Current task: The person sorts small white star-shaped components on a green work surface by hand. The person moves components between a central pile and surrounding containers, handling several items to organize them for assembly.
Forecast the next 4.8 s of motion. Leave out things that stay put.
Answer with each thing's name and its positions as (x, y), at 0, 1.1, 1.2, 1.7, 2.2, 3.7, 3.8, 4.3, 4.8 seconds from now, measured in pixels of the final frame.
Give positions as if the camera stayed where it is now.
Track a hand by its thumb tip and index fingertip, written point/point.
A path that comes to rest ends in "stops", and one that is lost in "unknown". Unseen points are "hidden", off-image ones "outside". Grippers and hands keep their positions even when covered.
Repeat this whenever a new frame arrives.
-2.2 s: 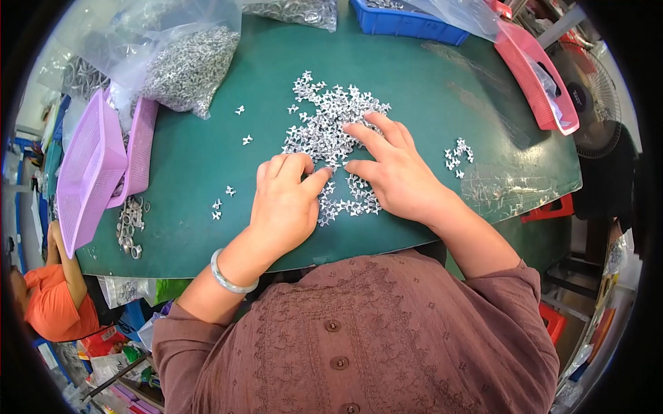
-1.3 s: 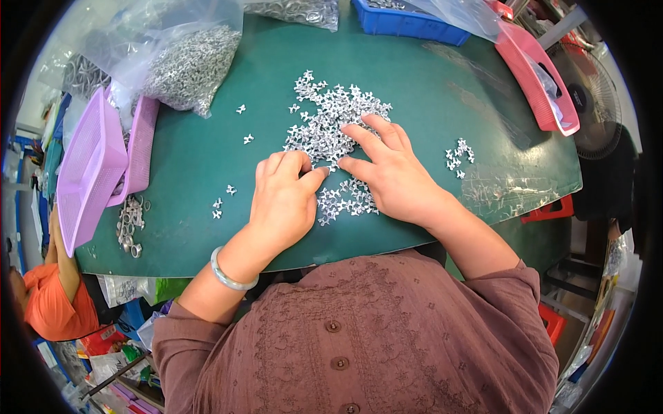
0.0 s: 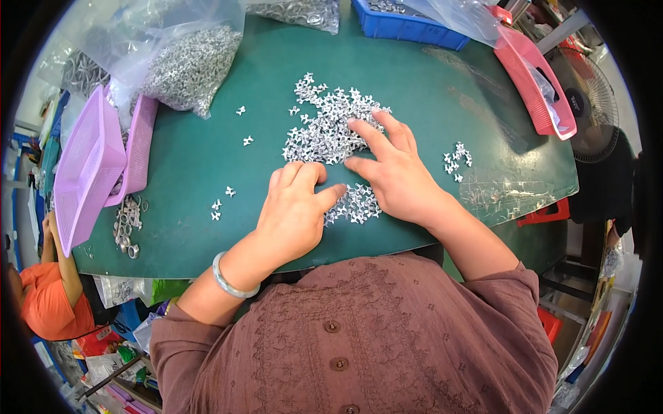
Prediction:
left hand: (313, 201)/(341, 189) (283, 198)/(304, 180) (283, 196)/(303, 180) (302, 189)/(322, 174) (298, 197)/(323, 184) (284, 194)/(310, 175) (284, 195)/(310, 178) (285, 198)/(309, 183) (295, 190)/(319, 172)
right hand: (373, 175)/(351, 162) (364, 182)/(342, 175) (365, 183)/(342, 177) (370, 180)/(345, 170) (373, 175)/(345, 165) (364, 179)/(336, 173) (363, 181)/(337, 176) (360, 178)/(335, 172) (366, 176)/(341, 169)

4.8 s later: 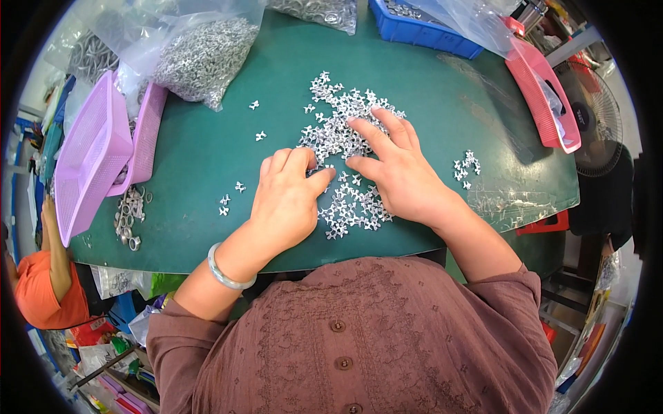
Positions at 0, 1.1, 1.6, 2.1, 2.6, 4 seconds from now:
left hand: (305, 189)/(331, 172) (269, 192)/(290, 173) (269, 190)/(277, 176) (278, 181)/(280, 173) (263, 176)/(270, 164) (301, 164)/(299, 151)
right hand: (376, 178)/(352, 170) (360, 180)/(334, 176) (348, 172)/(335, 168) (318, 178)/(317, 175) (342, 175)/(328, 168) (325, 163)/(325, 156)

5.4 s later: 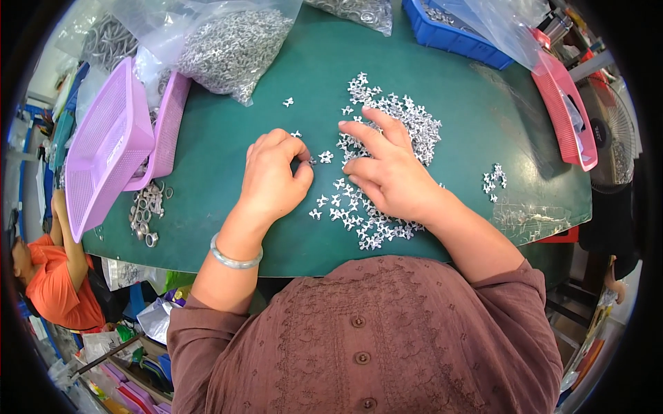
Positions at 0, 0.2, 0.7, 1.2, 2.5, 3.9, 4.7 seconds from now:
small white star-shaped component: (325, 157) (325, 157) (330, 164) (337, 182) hidden hidden hidden
left hand: (299, 162)/(302, 157) (297, 163)/(306, 153) (304, 169)/(320, 161) (315, 180)/(337, 173) (313, 171)/(326, 160) (332, 148)/(330, 142) (333, 152)/(341, 136)
right hand: (357, 178)/(353, 173) (376, 163)/(361, 157) (376, 179)/(355, 176) (370, 167)/(355, 158) (359, 172)/(359, 169) (365, 149)/(354, 136) (368, 164)/(360, 152)

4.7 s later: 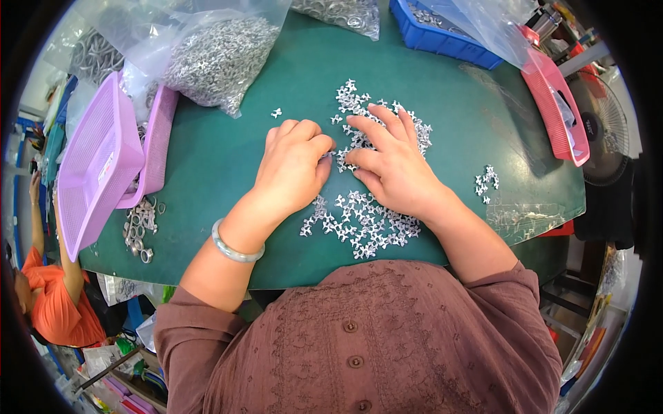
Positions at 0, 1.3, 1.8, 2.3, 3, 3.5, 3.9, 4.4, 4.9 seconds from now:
left hand: (324, 161)/(331, 145) (311, 173)/(327, 160) (309, 177)/(329, 167) (308, 175)/(329, 166) (311, 178)/(331, 170) (317, 187)/(342, 177) (314, 185)/(338, 176) (324, 182)/(348, 173) (323, 185)/(350, 178)
right hand: (360, 172)/(351, 160) (365, 170)/(355, 161) (372, 167)/(353, 158) (377, 166)/(356, 159) (378, 174)/(358, 171) (382, 174)/(365, 174) (394, 169)/(374, 172) (396, 177)/(377, 178) (393, 179)/(369, 177)

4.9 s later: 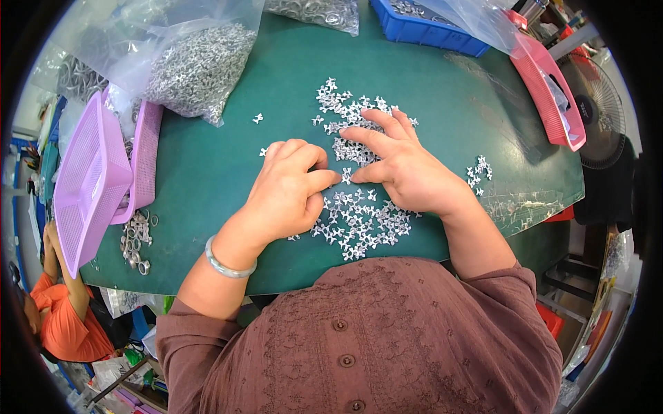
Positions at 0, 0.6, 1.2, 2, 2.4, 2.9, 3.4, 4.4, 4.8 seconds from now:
small white star-shaped component: (346, 176) (340, 189) (342, 186) (342, 186) (342, 186) (342, 186) hidden hidden hidden
left hand: (309, 188)/(335, 179) (311, 195)/(334, 192) (307, 188)/(329, 184) (304, 177)/(325, 168) (310, 171)/(327, 157) (312, 175)/(330, 161) (314, 185)/(336, 176) (307, 187)/(328, 180) (326, 188)/(346, 178)
right hand: (380, 176)/(355, 177) (374, 169)/(349, 168) (369, 164)/(348, 156) (361, 168)/(349, 156) (360, 170)/(350, 148) (361, 176)/(356, 157) (368, 171)/(360, 157) (373, 172)/(367, 158) (375, 170)/(370, 156)

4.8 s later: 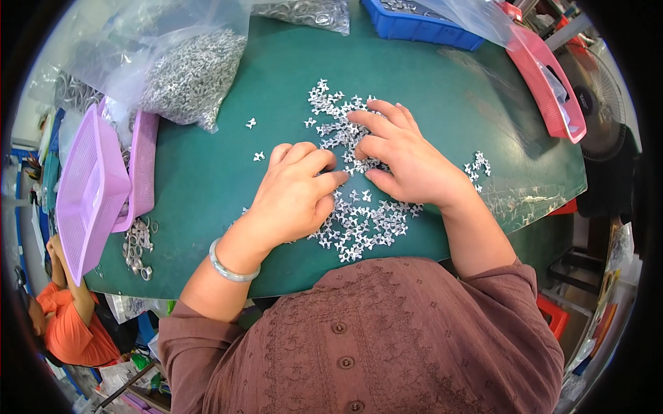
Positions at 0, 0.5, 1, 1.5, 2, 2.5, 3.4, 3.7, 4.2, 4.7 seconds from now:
small white star-shaped component: hidden hidden hidden (342, 156) (342, 156) (342, 156) (341, 156) (339, 170) (337, 170) hidden
left hand: (321, 191)/(341, 180) (325, 190)/(348, 172) (330, 189)/(347, 176) (327, 187)/(341, 178) (319, 186)/(334, 175) (318, 185)/(331, 175) (321, 183)/(330, 171) (324, 169)/(329, 154) (320, 175)/(332, 162) (316, 200)/(322, 195)
right hand: (371, 170)/(365, 157) (371, 171)/(366, 159) (379, 166)/(367, 156) (364, 171)/(355, 162) (365, 175)/(356, 168) (368, 166)/(360, 165) (363, 176)/(349, 166) (363, 178)/(349, 171) (368, 155)/(357, 151) (373, 172)/(359, 163)

